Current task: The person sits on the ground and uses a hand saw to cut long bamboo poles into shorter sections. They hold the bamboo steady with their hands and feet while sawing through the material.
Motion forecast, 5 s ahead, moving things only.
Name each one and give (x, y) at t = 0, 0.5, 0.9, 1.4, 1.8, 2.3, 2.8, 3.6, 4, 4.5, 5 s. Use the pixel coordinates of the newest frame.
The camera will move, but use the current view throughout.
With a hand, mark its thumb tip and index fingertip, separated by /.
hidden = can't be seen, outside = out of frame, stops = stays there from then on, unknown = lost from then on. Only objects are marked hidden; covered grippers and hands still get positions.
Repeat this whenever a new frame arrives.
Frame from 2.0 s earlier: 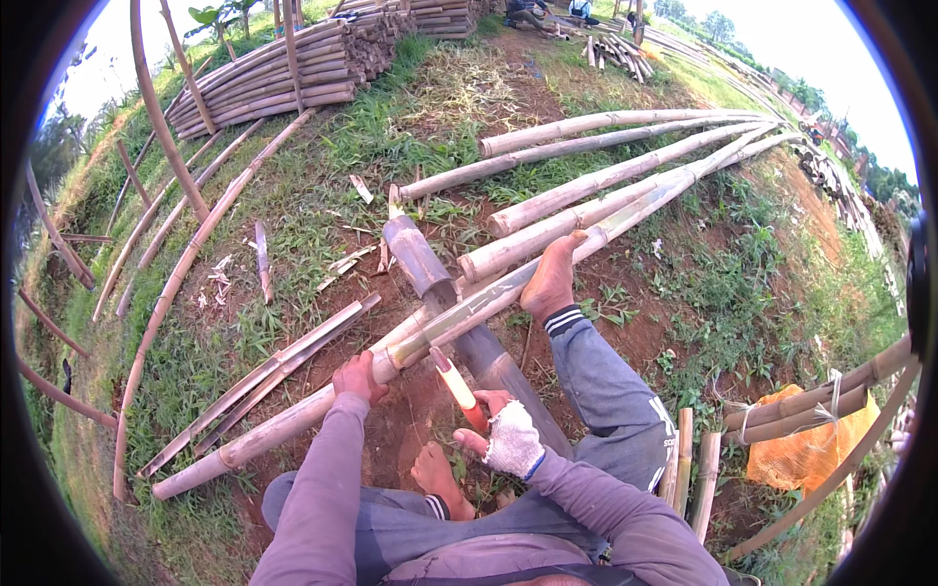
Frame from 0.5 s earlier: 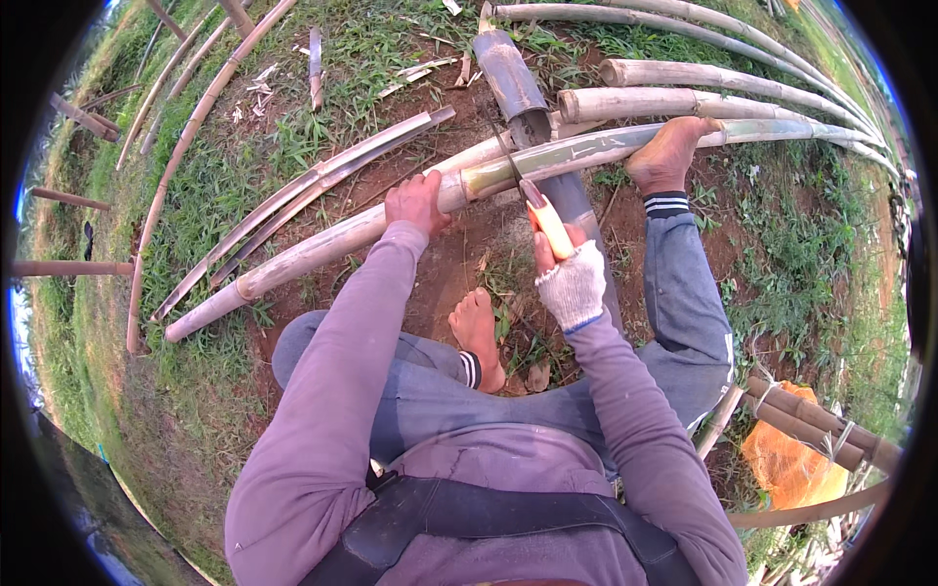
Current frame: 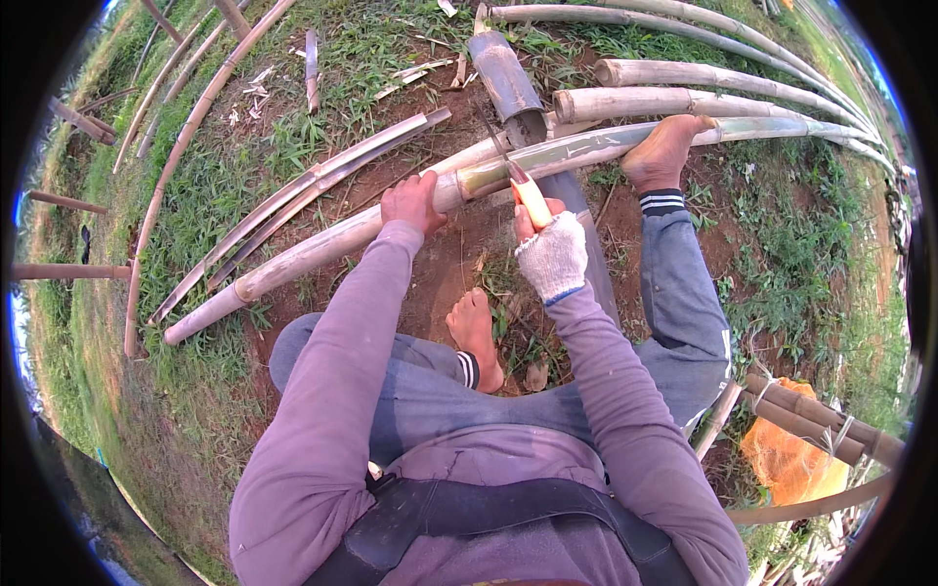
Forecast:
hand saw with orange handle: (513, 170) (509, 174) (534, 247) (504, 174) (507, 199) (513, 184) (515, 207) (513, 184) (501, 248) (518, 274) (518, 274)
short bamboo section: (334, 242) (320, 249) (324, 249) (327, 254) (335, 254) (329, 251) (329, 254) (345, 244) (300, 299) (236, 416) (230, 576)
long greenish bamboo pole: (686, 132) (698, 128) (707, 125) (712, 134) (693, 127) (682, 127) (681, 124) (680, 127) (708, 106) stops
left hand: (439, 218)/(428, 186) (439, 220)/(427, 188) (438, 224)/(426, 189) (439, 221)/(422, 184) (436, 219)/(421, 188) (439, 214)/(425, 182) (434, 219)/(420, 184) (434, 218)/(423, 179) (430, 257)/(430, 215) (417, 288)/(413, 238) (265, 435)/(238, 395)
right hand: (523, 219)/(540, 216) (523, 223)/(537, 221) (549, 304)/(565, 298) (508, 228)/(524, 212) (525, 255)/(543, 253) (523, 241)/(539, 240) (533, 262)/(547, 262) (526, 240)/(541, 241) (509, 327)/(530, 284) (480, 161)/(474, 180) (318, 224)/(329, 217)

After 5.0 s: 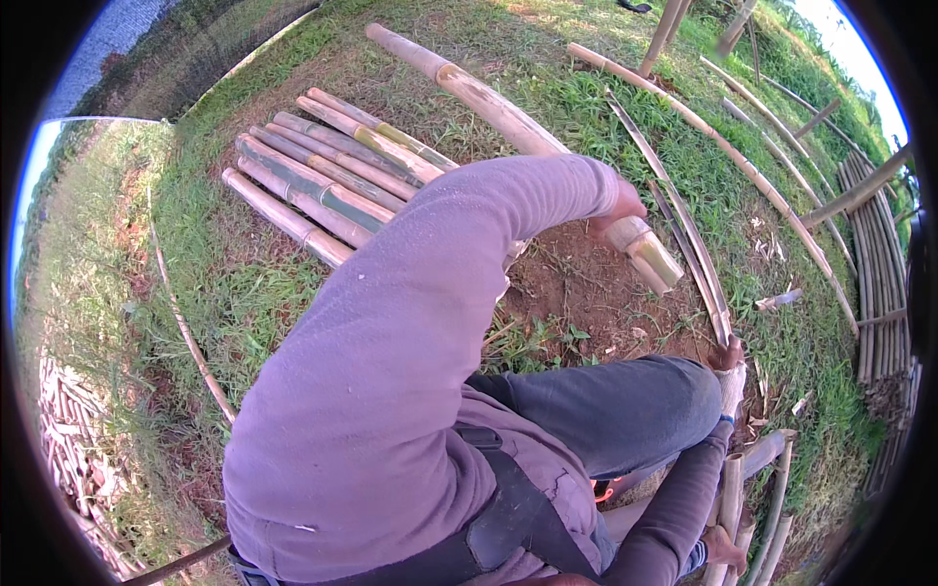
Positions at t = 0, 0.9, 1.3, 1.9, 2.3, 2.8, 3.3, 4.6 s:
hand saw with orange handle: (613, 485) (613, 485) (648, 448) (681, 443) (699, 476) outside outside outside
short bamboo section: (520, 132) (406, 176) (413, 164) (434, 161) (487, 220) stops
long greenish bamboo pole: (730, 513) (730, 513) (730, 513) (730, 513) (730, 513) (730, 513) outside (719, 505)
left hand: (588, 239)/(625, 224) (479, 226)/(479, 198) (497, 204)/(489, 184) (547, 240)/(548, 212) (675, 367)/(670, 377) (718, 433)/(729, 426) (712, 460)/(739, 452) (705, 293)/(726, 289)
right hand: (731, 345)/(722, 343) (641, 490)/(647, 497) (580, 483)/(589, 488) (573, 482)/(580, 490) (625, 495)/(628, 508) outside outside outside

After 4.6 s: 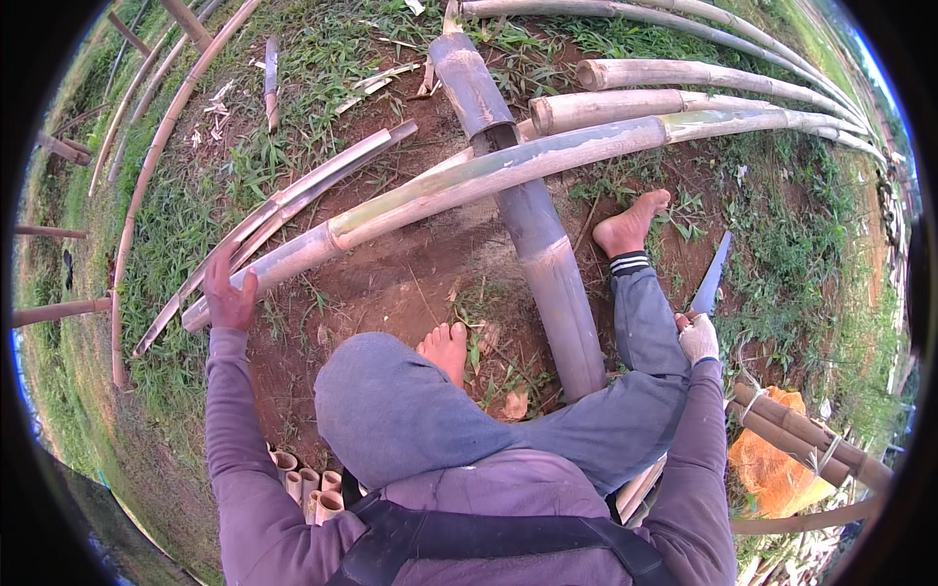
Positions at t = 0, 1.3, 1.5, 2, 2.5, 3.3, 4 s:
long greenish bamboo pole: (550, 155) (546, 131) (525, 127) (517, 148) stops
split bamboo strip: (249, 223) (249, 223) (249, 223) (249, 223) (249, 223) (268, 225) (262, 202)
left hand: (249, 273)/(235, 242) (339, 240)/(319, 200) (359, 237)/(359, 216) (395, 442)/(388, 353) (360, 305)/(354, 269) (312, 184)/(314, 175) (311, 171)/(311, 146)
right hand: (678, 316)/(684, 323) (660, 306)/(669, 311) (649, 310)/(662, 313) (640, 313)/(654, 305) (640, 315)/(665, 288) (658, 315)/(672, 292) (638, 308)/(663, 291)

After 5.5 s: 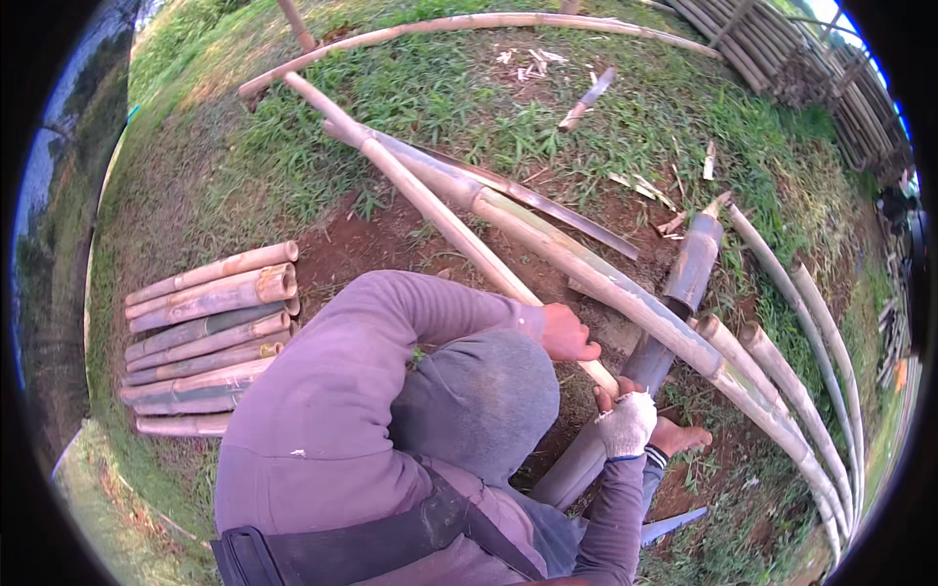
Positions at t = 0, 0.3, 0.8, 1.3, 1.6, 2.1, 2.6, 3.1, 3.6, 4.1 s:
split bamboo strip: (447, 223) (480, 204) (496, 219) (519, 219) (548, 230) (551, 235) (511, 227) (550, 248) (573, 230) (551, 248)
left hand: (562, 354)/(585, 347) (565, 323)/(591, 275) (568, 295)/(562, 260) (573, 281)/(591, 239) (554, 279)/(575, 239) (512, 257)/(527, 218) (479, 250)/(499, 207) (619, 304)/(625, 288) (613, 328)/(645, 286) (634, 340)/(661, 307)
right hand: (597, 393)/(617, 385) (653, 391)/(666, 380) (698, 376)/(710, 360) (714, 357)/(727, 339) (704, 348)/(717, 333) (679, 334)/(694, 323) (644, 319)/(655, 311) (664, 358)/(692, 343) (577, 552)/(580, 552) (628, 481)/(636, 485)

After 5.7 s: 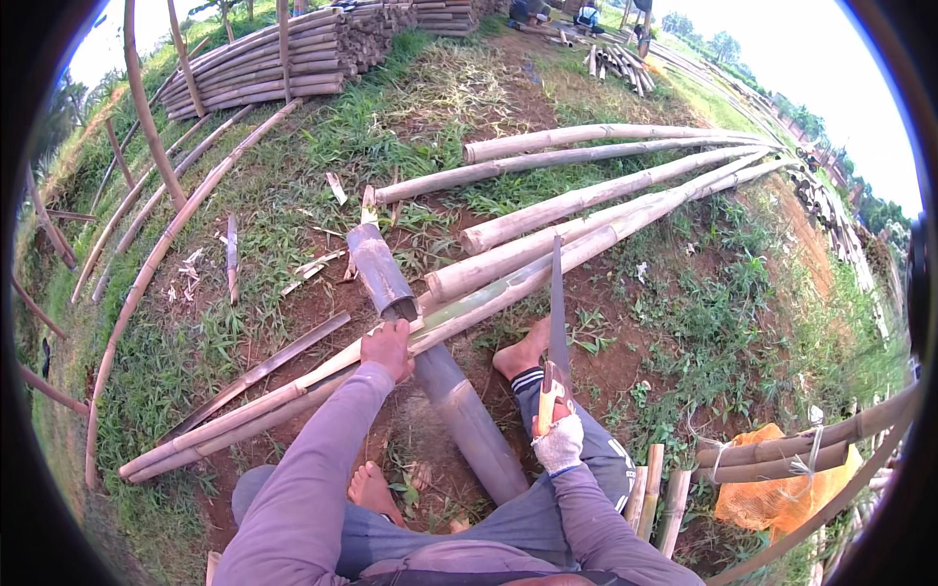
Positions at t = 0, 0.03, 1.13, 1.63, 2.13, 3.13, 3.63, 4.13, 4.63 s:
hand saw with orange handle: (557, 344) (556, 340) (546, 338) (548, 336) (552, 336) (575, 336) stops

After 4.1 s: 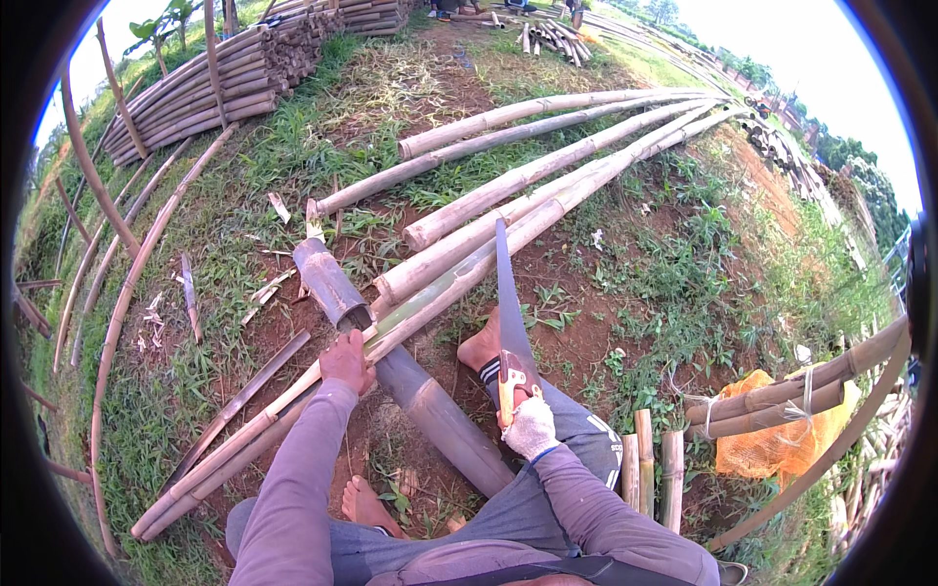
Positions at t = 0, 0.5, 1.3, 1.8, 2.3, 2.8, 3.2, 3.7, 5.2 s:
hand saw with orange handle: (511, 330) (513, 330) (514, 331) (514, 329) (514, 329) (520, 325) (436, 364) (417, 373) (468, 363)
split bamboo strip: (256, 423) (257, 426) (250, 432) (249, 433) (250, 431) (251, 431) (254, 429) (254, 428) (218, 407)
left hand: (372, 371)/(354, 341) (374, 371)/(355, 342) (375, 371)/(357, 341) (375, 371)/(358, 342) (374, 372)/(357, 343) (373, 370)/(356, 340) (375, 369)/(360, 340) (374, 365)/(361, 339) (313, 317)/(301, 311)
right hand: (496, 414)/(517, 411) (499, 411)/(517, 409) (499, 412)/(516, 409) (500, 413)/(516, 403) (499, 413)/(518, 409) (515, 406)/(529, 386) (474, 431)/(488, 403) (465, 435)/(474, 403) (509, 437)/(518, 404)

